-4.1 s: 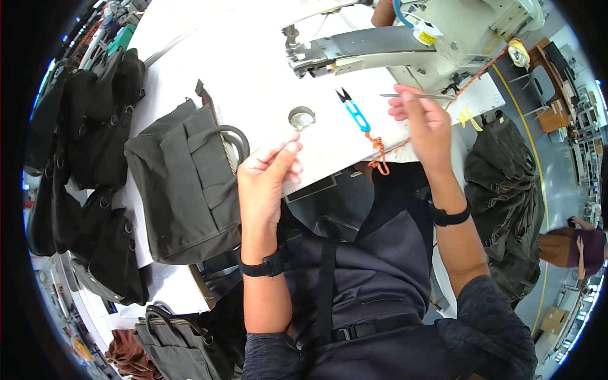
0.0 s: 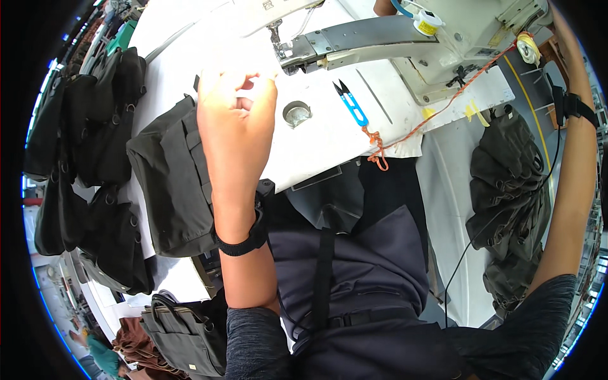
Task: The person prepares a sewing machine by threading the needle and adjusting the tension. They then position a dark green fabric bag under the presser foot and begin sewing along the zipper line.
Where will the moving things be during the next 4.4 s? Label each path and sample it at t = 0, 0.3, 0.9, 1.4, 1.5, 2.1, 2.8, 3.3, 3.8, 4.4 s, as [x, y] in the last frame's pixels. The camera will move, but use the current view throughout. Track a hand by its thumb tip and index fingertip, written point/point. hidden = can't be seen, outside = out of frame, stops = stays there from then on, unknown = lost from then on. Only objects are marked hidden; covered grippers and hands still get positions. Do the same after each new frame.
round metal bobbin cover: [297, 114] [297, 114] [297, 114] [297, 114] [297, 114] [297, 114] [297, 114] [294, 116] [273, 116] [285, 126]
brown sewing thread: hidden hidden [269, 73] [272, 81] [275, 81] [298, 96] [314, 83] [302, 91] [299, 95] [305, 99]
left hand: [274, 81]/[265, 79] [266, 94]/[261, 87] [262, 90]/[262, 95] [266, 105]/[263, 110] [271, 105]/[269, 109] [335, 154]/[314, 149] [292, 148]/[290, 143] [296, 153]/[292, 156] [289, 162]/[289, 142] [266, 157]/[270, 155]

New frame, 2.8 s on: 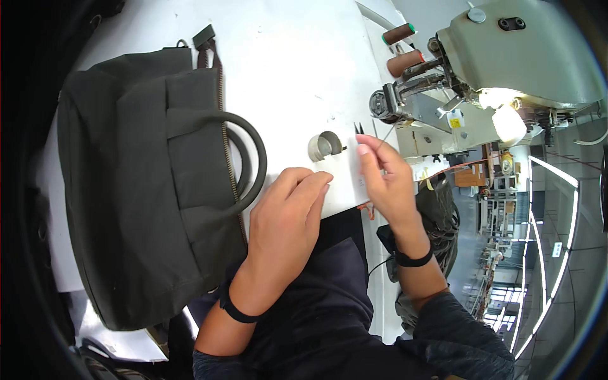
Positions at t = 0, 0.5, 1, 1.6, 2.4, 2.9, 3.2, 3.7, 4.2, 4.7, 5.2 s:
round metal bobbin cover: [325, 146] [320, 147] [309, 142] [319, 160] [357, 203] [333, 159] [368, 97] [371, 98] [369, 94] [350, 92] [369, 97]
brown sewing thread: [385, 136] [364, 134] [360, 137] [360, 143] [334, 135] [344, 130] [352, 125] [391, 135] [378, 127] [330, 119] [327, 124]
left hand: [323, 189]/[322, 182] [325, 195]/[317, 196] [314, 203]/[325, 182] [294, 193]/[305, 192] [339, 225]/[330, 182] [331, 185]/[299, 124] [369, 125]/[318, 62] [359, 124]/[349, 75] [348, 116]/[333, 72] [331, 113]/[321, 74] [347, 98]/[335, 81]
right hand: [358, 151]/[358, 141] [323, 154]/[339, 137] [321, 167]/[325, 127] [323, 185]/[320, 148] [380, 163]/[345, 174] [412, 183]/[397, 199] [424, 183]/[407, 195] [431, 171]/[417, 181] [431, 169]/[418, 179] [415, 163]/[399, 171] [410, 168]/[394, 177]

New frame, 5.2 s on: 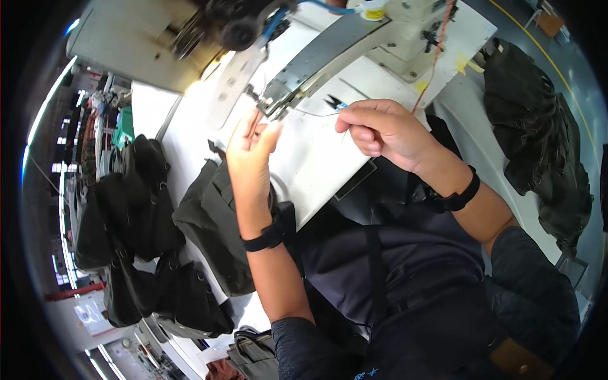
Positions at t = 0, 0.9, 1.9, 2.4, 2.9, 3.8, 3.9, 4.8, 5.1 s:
thin metal rod tool: [354, 88] [354, 88] [354, 88] hidden hidden [521, 76] [521, 70] hidden hidden
brown sewing thread: [313, 114] hidden hidden hidden hidden [300, 139] stops
left hand: [266, 120]/[262, 110] [291, 283]/[292, 268] [292, 226]/[296, 227] [291, 225]/[294, 230] [303, 248]/[305, 252] [325, 235]/[323, 237] [325, 235]/[323, 236] [320, 233]/[319, 238] [318, 234]/[317, 239]
right hand: [347, 112]/[341, 130] [373, 122]/[371, 114] [374, 85]/[371, 75] [364, 88]/[362, 83] [373, 98]/[368, 91] [536, 83]/[533, 78] [532, 77]/[530, 71] [490, 40]/[493, 39] [495, 48]/[494, 44]

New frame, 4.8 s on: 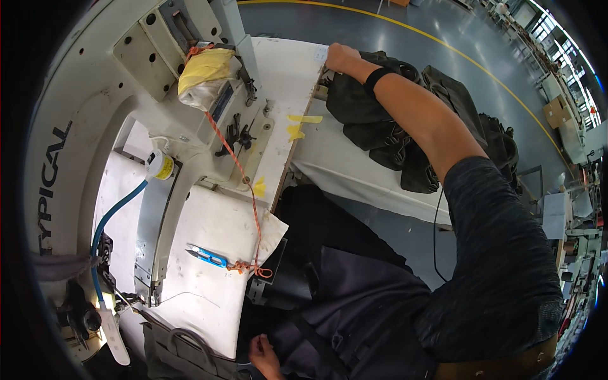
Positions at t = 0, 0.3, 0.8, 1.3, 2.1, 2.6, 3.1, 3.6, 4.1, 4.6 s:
left hand: [262, 336]/[265, 338] [262, 336]/[265, 338] [260, 336]/[263, 339] [259, 334]/[262, 338] [258, 334]/[261, 337] [255, 333]/[259, 336] [254, 337]/[256, 340] [292, 361]/[286, 358] [195, 362]/[177, 341] [177, 302]/[175, 277]
right hand: [330, 64]/[334, 59] [339, 69]/[337, 64] [342, 68]/[341, 66] [343, 68]/[342, 61] [338, 67]/[340, 64] [339, 73]/[341, 68] [333, 65]/[332, 73] [311, 65]/[309, 68] [379, 31]/[374, 31] [323, 146]/[308, 148]

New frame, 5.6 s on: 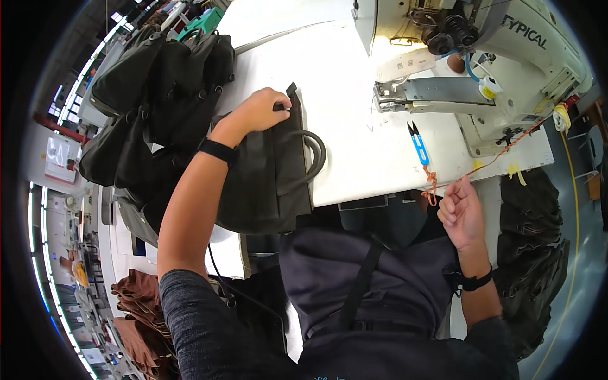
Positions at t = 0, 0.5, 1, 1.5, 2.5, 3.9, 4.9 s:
dark green fabric bag with handles and zipper: [264, 171] [264, 175] [290, 191] [314, 201] [331, 179] [350, 174] [350, 172]
left hand: [287, 111]/[285, 107] [286, 115]/[284, 112] [325, 141]/[323, 136] [336, 127]/[332, 127] [353, 77]/[356, 85] [348, 75]/[356, 82] [341, 92]/[350, 81]
right hand: [469, 177]/[452, 191] [459, 180]/[442, 194] [367, 173]/[359, 165] [360, 150]/[344, 158] [361, 138]/[361, 134] [374, 124]/[371, 116] [389, 125]/[382, 118]

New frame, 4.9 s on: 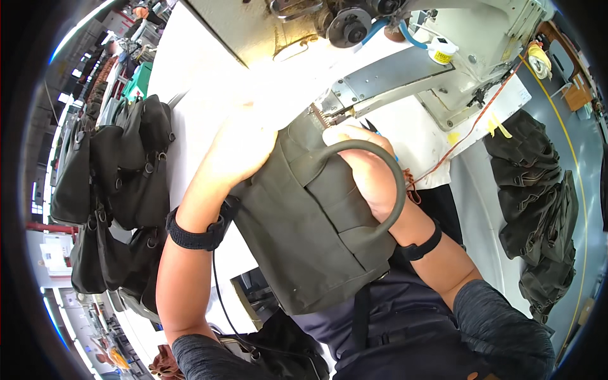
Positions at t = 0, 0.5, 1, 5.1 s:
left hand: [271, 122]/[277, 105] [265, 110]/[262, 107] [291, 102]/[293, 107] [284, 111]/[281, 93]
right hand: [335, 143]/[325, 137] [335, 142]/[327, 138] [401, 163]/[390, 171] unknown

